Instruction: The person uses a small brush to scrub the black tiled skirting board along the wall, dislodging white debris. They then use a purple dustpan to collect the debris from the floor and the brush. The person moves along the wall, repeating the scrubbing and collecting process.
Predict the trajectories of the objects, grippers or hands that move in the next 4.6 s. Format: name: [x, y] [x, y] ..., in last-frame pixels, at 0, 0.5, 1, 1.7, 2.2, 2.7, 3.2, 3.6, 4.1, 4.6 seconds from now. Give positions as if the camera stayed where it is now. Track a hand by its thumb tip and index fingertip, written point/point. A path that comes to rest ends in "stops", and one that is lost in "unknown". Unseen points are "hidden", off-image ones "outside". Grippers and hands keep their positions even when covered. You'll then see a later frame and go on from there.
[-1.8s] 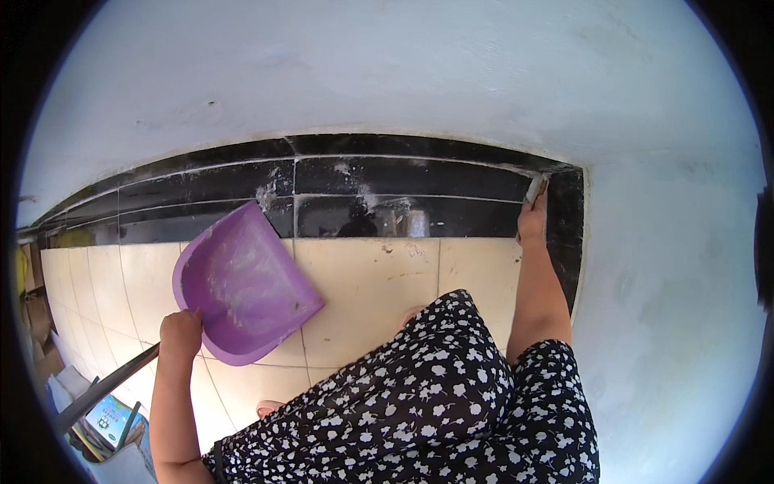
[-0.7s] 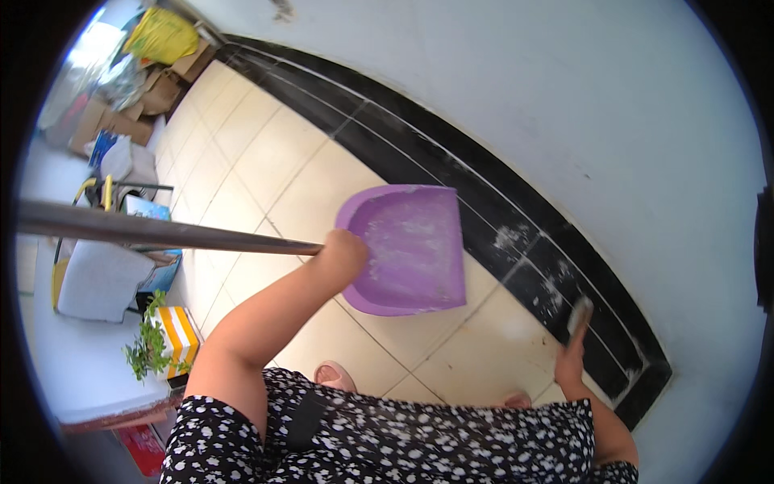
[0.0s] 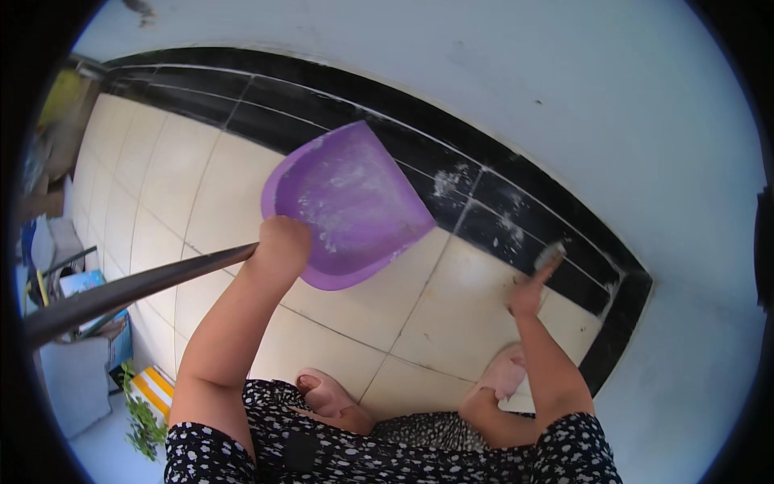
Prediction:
purple long-handled dustpan: [345, 208] [339, 212] [348, 239] [366, 237] [363, 238] [360, 239] [355, 243] [348, 238] [346, 240] [333, 241]
small wooden scrub brush: [549, 260] [532, 237] [471, 200] [467, 175] [415, 215] [420, 206] [518, 217] [410, 223] [375, 240] [392, 233]
left hand: [293, 242]/[294, 245] [282, 242]/[283, 246] [286, 265]/[288, 267] [314, 284]/[314, 284] unknown
right hand: [526, 268]/[556, 256] [507, 261]/[538, 248] [471, 232]/[492, 202] [484, 204]/[486, 175] [434, 243]/[434, 210] [432, 232]/[437, 205] [513, 243]/[529, 222] [427, 255]/[432, 224] [397, 266]/[399, 234] [400, 264]/[405, 233]

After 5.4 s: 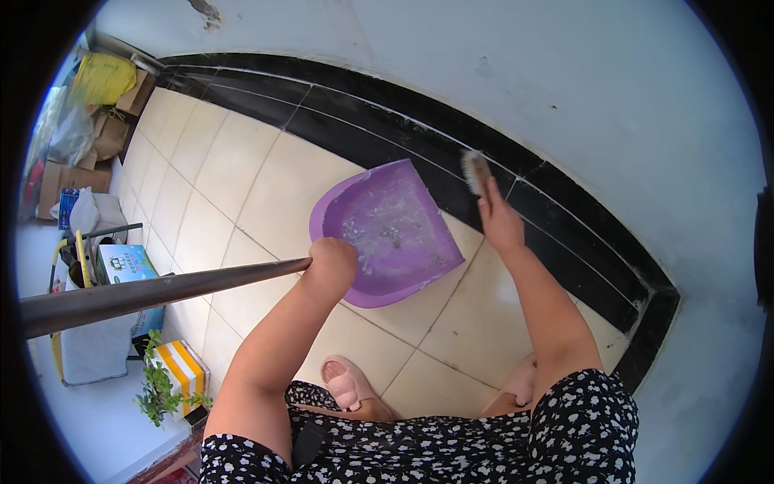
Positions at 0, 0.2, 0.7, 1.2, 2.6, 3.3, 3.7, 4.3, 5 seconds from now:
purple long-handled dustpan: [385, 234] [387, 233] [361, 234] [374, 230] [373, 232] [376, 228] [376, 232] [370, 238] [365, 246]
small wooden scrub brush: [476, 175] [447, 195] [468, 200] [559, 233] [400, 213] [411, 218] [405, 231] [419, 207] [412, 209]
left hand: [337, 264]/[339, 264] [338, 263]/[339, 263] [314, 262]/[314, 264] [326, 255]/[326, 259] [332, 263]/[333, 258] [389, 305]/[390, 278] [333, 289]/[330, 267] [326, 261]/[329, 256] [323, 267]/[321, 272]
right hand: [482, 202]/[493, 177] [453, 220]/[463, 196] [469, 228]/[477, 203] [538, 235]/[564, 239] [425, 245]/[418, 216] [433, 247]/[426, 219] [430, 254]/[422, 229] [445, 229]/[439, 202] [439, 233]/[428, 207]

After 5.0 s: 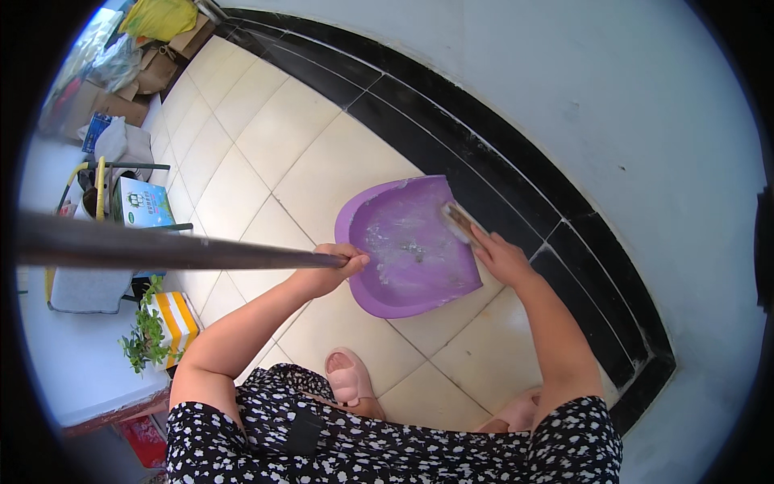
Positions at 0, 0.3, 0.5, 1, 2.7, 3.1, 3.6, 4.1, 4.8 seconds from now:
purple long-handled dustpan: [406, 247] [413, 244] [411, 241] [386, 247] [374, 241] [375, 240] [377, 240] [374, 239] [385, 236]
small wooden scrub brush: [460, 223] [485, 216] [460, 233] [527, 251] [493, 161] [432, 177] [492, 161] [434, 221] [436, 203]
left hand: [365, 259]/[360, 264] [372, 259]/[365, 268] [369, 255]/[365, 264] [338, 261]/[339, 260] [322, 253]/[323, 259] [322, 255]/[322, 261] [325, 255]/[325, 260] [321, 250]/[326, 250] [332, 249]/[339, 246]
right hand: [479, 253]/[476, 225] [494, 254]/[498, 228] [483, 265]/[479, 235] [515, 284]/[532, 262] [499, 186]/[507, 165] [445, 212]/[446, 185] [494, 187]/[506, 163] [451, 253]/[453, 224] [442, 235]/[447, 209]

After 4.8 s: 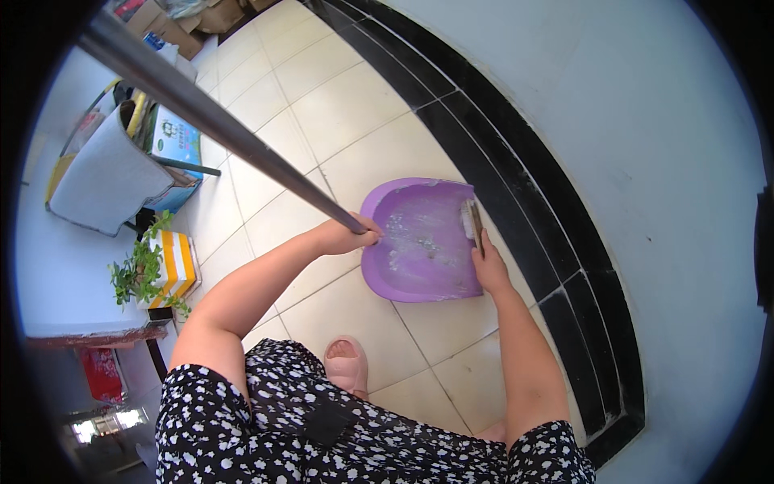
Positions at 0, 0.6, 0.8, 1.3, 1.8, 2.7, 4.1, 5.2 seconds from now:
purple long-handled dustpan: [420, 240] [423, 232] [424, 229] [387, 184] [388, 170] [335, 283] [237, 284] [147, 331]
small wooden scrub brush: [473, 223] [490, 230] [497, 226] [491, 217] [461, 210] [348, 218] [241, 159] [85, 367]
left hand: [374, 237]/[379, 237] [389, 222]/[392, 224] [393, 212]/[393, 212] [353, 184]/[356, 187] [347, 192]/[355, 192] [329, 326]/[336, 324] [255, 323]/[264, 320] [146, 333]/[162, 336]
right hand: [471, 254]/[481, 231] [494, 262]/[500, 235] [505, 259]/[510, 230] [500, 253]/[505, 225] [475, 248]/[481, 218] [376, 219]/[361, 201] [261, 133]/[256, 140] [89, 338]/[88, 342]

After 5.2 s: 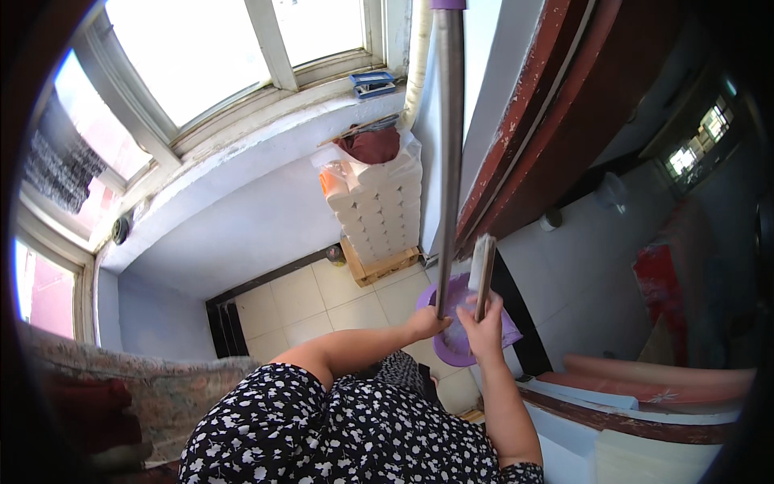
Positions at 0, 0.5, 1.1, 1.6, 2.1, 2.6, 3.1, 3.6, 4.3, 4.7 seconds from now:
purple long-handled dustpan: [460, 321] [486, 334] [443, 304] [420, 263] [426, 262] [423, 256] [422, 258] [415, 257] [393, 231] [408, 239]
small wooden scrub brush: [483, 266] [492, 246] [493, 227] [475, 203] [479, 194] [479, 192] [478, 190] [467, 180] [430, 174] [449, 182]
thin wooden stick: [369, 127] [369, 127] [369, 127] [365, 120] [290, 96] [263, 74] [263, 74] hidden hidden hidden
black scissors: [376, 127] [376, 127] [376, 127] [376, 127] [376, 127] [376, 127] [378, 129] [277, 131] [264, 134] [264, 134]
left hand: [453, 322]/[444, 324] [480, 333]/[471, 321] [359, 151]/[362, 150] [370, 134]/[374, 132] [323, 120]/[326, 116] [335, 126]/[338, 122] [374, 140]/[373, 132] [276, 139]/[276, 130] [355, 156]/[359, 132] [375, 134]/[380, 129]
right hand: [462, 312]/[482, 297] [475, 294]/[495, 274] [464, 266]/[489, 252] [444, 241]/[470, 228] [451, 233]/[474, 219] [450, 233]/[473, 219] [450, 231]/[473, 217] [444, 220]/[466, 204] [410, 210]/[429, 195] [425, 222]/[447, 208]

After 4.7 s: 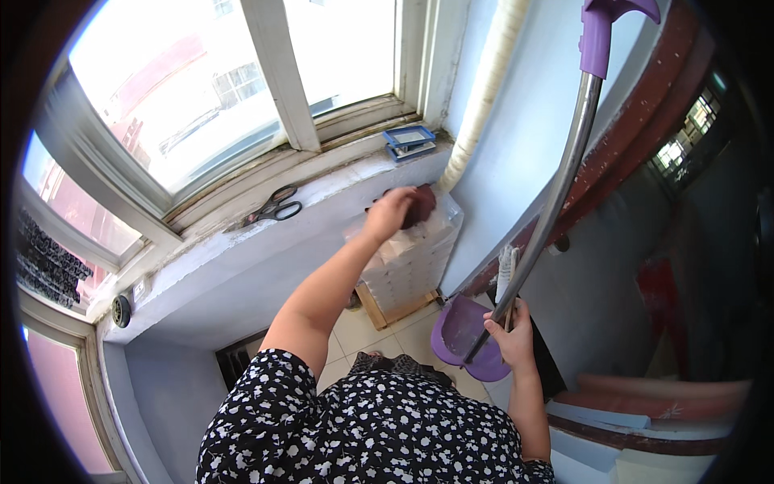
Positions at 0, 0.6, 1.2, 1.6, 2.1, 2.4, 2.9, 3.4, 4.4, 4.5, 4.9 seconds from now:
purple long-handled dustpan: [469, 338] [497, 345] [518, 362] [547, 371] [624, 377] [655, 347] [653, 269] [660, 238] [670, 200] [675, 199] [676, 191]
small wooden scrub brush: [507, 273] [559, 277] [540, 294] [535, 324] [598, 353] [643, 362] [659, 297] hidden hidden [665, 214] [662, 204]
dark maroon cloth: [414, 206] [389, 246] [508, 332] [524, 333] [595, 360] [631, 344] [637, 270] [650, 242] [672, 218] [674, 216] [673, 207]
left hand: [409, 201]/[413, 193] [373, 181]/[384, 188] [541, 317]/[557, 274] [580, 310]/[576, 300] [626, 337]/[623, 333] [652, 318]/[649, 314] [654, 255]/[651, 251] [665, 227]/[658, 223] [672, 209]/[668, 206] [674, 207]/[671, 204] [673, 199]/[670, 197]
right hand: [486, 321]/[504, 300] [530, 319]/[544, 302] [515, 325]/[538, 312] [513, 348]/[539, 337] [580, 373]/[596, 368] [625, 377]/[633, 376] [649, 309]/[651, 308] [657, 252]/[656, 250] [661, 215]/[656, 214] [660, 214]/[655, 213] [658, 206]/[657, 207]

